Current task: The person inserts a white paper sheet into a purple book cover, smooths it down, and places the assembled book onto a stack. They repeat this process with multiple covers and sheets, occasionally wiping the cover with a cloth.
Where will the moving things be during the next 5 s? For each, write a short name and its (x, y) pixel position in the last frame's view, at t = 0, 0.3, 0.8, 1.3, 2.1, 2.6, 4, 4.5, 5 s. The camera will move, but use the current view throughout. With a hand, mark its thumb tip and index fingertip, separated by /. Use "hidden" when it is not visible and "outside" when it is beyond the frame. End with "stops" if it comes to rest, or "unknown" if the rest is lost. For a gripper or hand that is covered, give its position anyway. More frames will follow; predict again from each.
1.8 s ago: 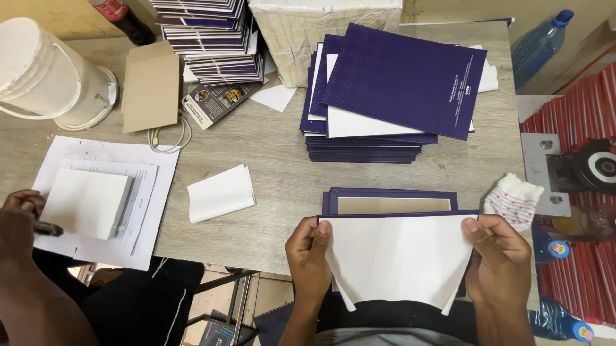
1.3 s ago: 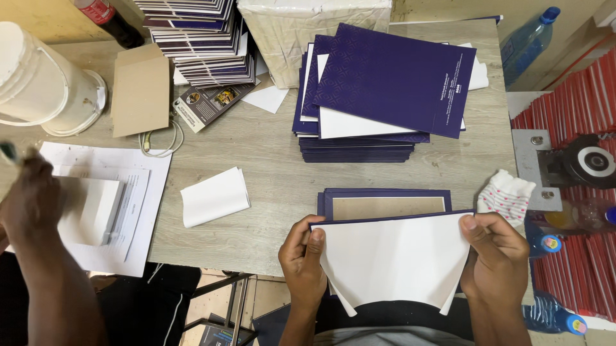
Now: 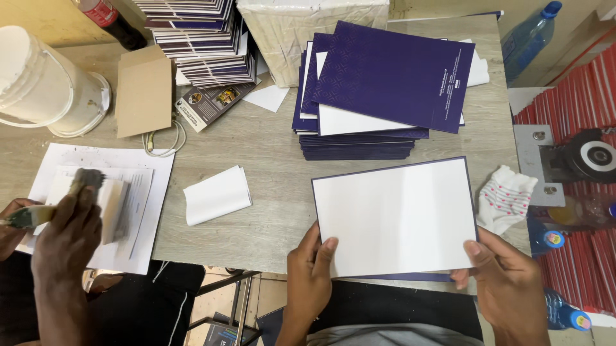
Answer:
white sock cloth with pink dots: (504, 200) (504, 200) (445, 199) (388, 246) (395, 187) (330, 225) (482, 253) stops
purple book cover with white lining: (395, 217) (392, 232) (390, 226) (390, 226) (390, 226) (390, 226) (393, 228) (421, 105) (399, 93)
left hand: (332, 242)/(337, 220) (333, 229)/(305, 202) (436, 234)/(419, 197) (364, 216)/(346, 184) (419, 275)/(419, 240) (416, 264)/(425, 228) (357, 219)/(330, 191) (353, 122)/(303, 71) (219, 177)/(230, 175)
right hand: (472, 247)/(463, 231) (481, 258)/(472, 265) (436, 208)/(440, 219) (360, 262)/(370, 278) (418, 216)/(406, 212) (316, 260)/(323, 267) (449, 227)/(458, 206) (492, 122)/(500, 70) (494, 150)/(501, 126)

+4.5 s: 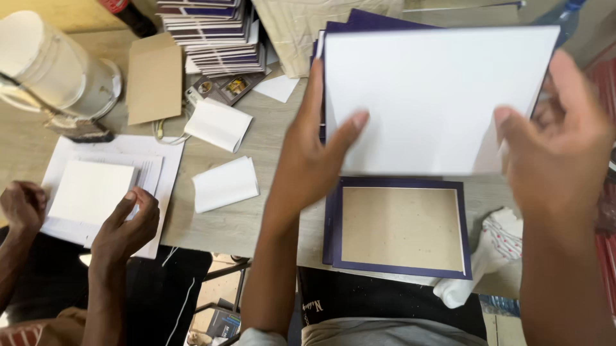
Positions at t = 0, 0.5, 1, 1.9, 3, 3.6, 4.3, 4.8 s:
purple book cover with white lining: (433, 101) (410, 87) stops
white paper sheet: (225, 185) (224, 185) (322, 287) (397, 231) (401, 249) (402, 254) (391, 237) (400, 212)
purple book cover: (400, 229) (400, 229) (400, 229) (398, 225) (402, 245) (403, 249) (391, 234) (400, 212)
left hand: (363, 117)/(314, 64) (227, 169)/(237, 168) (340, 253)/(338, 250) (340, 207)/(331, 194) (330, 217)/(339, 210) (327, 225)/(337, 234) (314, 208)/(325, 210) (339, 236)/(327, 203)
right hand: (505, 120)/(516, 66) (506, 148)/(515, 124) (354, 264)/(351, 260) (456, 211)/(466, 202) (486, 221)/(485, 228) (489, 222)/(482, 233) (454, 255)/(456, 271) (467, 258)/(465, 230)

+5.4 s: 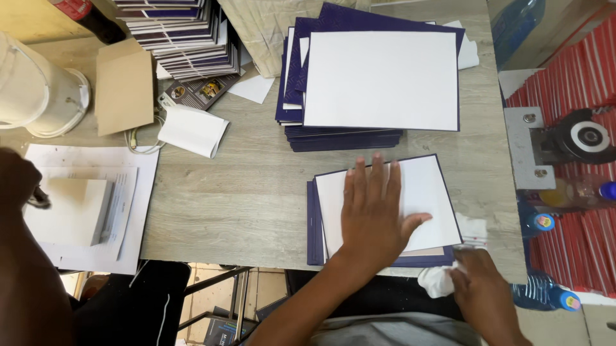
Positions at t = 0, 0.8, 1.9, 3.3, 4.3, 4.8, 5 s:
white sock cloth with pink dots: (460, 252) (413, 188) (402, 163) hidden hidden (461, 172) (461, 172)
purple book cover: (387, 207) (387, 207) (387, 207) (386, 205) (375, 73) stops
white paper sheet: (193, 131) (193, 131) (193, 131) (193, 131) (185, 124) (209, 151) (270, 212)
left hand: (422, 219)/(389, 172) (409, 263)/(387, 221) (435, 275)/(405, 237) (331, 186)/(317, 169) (195, 129)/(198, 108) (207, 142)/(213, 140) (254, 220)/(263, 221)
right hand: (451, 275)/(458, 256) (376, 195)/(386, 191) (395, 162)/(398, 170) (451, 170)/(447, 163) (468, 136)/(437, 109) (405, 207)/(403, 193) (334, 249)/(331, 228)

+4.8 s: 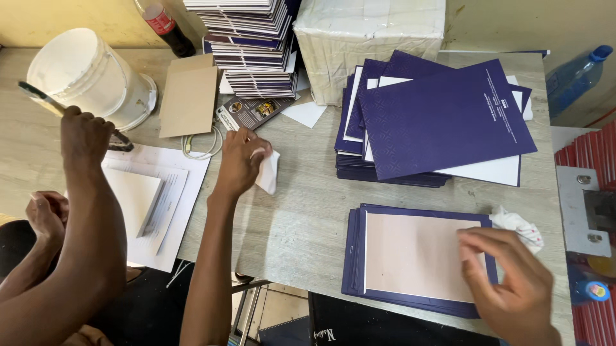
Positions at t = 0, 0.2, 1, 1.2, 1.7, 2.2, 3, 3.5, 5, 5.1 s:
white paper sheet: (265, 168) (334, 239) (436, 283) (427, 267) (427, 260) (440, 267) (434, 278) (428, 280) (436, 270) (442, 270)
purple book cover: (425, 256) (425, 256) (425, 256) (425, 256) (432, 257) (446, 264) (438, 275) (431, 277) (436, 270) (442, 270)
left hand: (265, 159)/(270, 158) (318, 244)/(325, 245) (363, 234)/(361, 239) (366, 229)/(367, 228) (360, 225)/(362, 225) (374, 238)/(369, 215) (365, 247)/(365, 239) (361, 245)/(364, 241) (376, 282)/(351, 257) (398, 280)/(374, 257)
right hand: (466, 254)/(465, 240) (388, 284)/(392, 264) (516, 261)/(521, 278) (487, 243)/(494, 256) (485, 240)/(487, 240) (515, 245)/(512, 260) (515, 250)/(519, 284) (510, 251)/(488, 244) (517, 317)/(517, 287) (530, 278)/(537, 254)

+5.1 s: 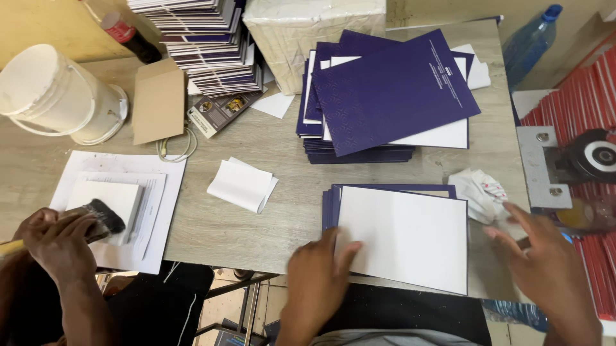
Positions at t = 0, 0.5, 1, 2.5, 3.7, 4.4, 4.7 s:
white sock cloth with pink dots: (479, 194) (461, 214) (387, 252) (491, 243) stops
white paper sheet: (402, 238) (402, 238) (402, 238) (411, 246) (393, 84) hidden hidden
purple book cover: (402, 238) (402, 238) (402, 238) (411, 246) (393, 84) hidden hidden
bundle of lined purple covers: (311, 98) (311, 98) (311, 98) (311, 98) (311, 98) (548, 117) (518, 152)
left hand: (363, 250)/(343, 233) (441, 239)/(429, 195) (376, 220)/(349, 186) (336, 257)/(332, 272) (329, 86)/(318, 81) (454, 142)/(434, 104) (446, 173)/(434, 133)
right hand: (489, 234)/(497, 212) (461, 220)/(481, 231) (386, 266)/(395, 269) (474, 265)/(480, 266) (452, 93)/(448, 92) (561, 150)/(568, 155) (518, 176)/(541, 144)

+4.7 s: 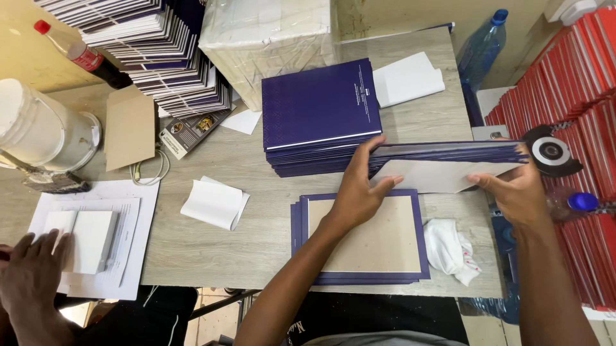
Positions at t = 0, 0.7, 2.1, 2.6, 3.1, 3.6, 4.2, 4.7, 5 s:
white sock cloth with pink dots: (450, 250) (450, 250) (450, 250) (450, 250) (450, 250) (450, 250) (450, 250) (450, 250) (445, 266)
bundle of lined purple covers: (448, 165) (435, 165) (432, 167) (419, 156) (394, 156) (370, 166) (341, 263) (338, 250) (338, 248)
left hand: (399, 184)/(386, 146) (382, 186)/(363, 156) (379, 185)/(371, 173) (406, 183)/(399, 164) (387, 174)/(383, 166) (384, 187)/(373, 158) (326, 226)/(325, 218) (320, 229)/(317, 230) (316, 231)/(315, 233)
right hand: (470, 182)/(490, 150) (461, 179)/(480, 142) (457, 184)/(492, 150) (426, 185)/(437, 153) (415, 183)/(431, 163) (413, 182)/(431, 162) (337, 261)/(347, 190) (315, 292)/(324, 222) (416, 231)/(436, 195)

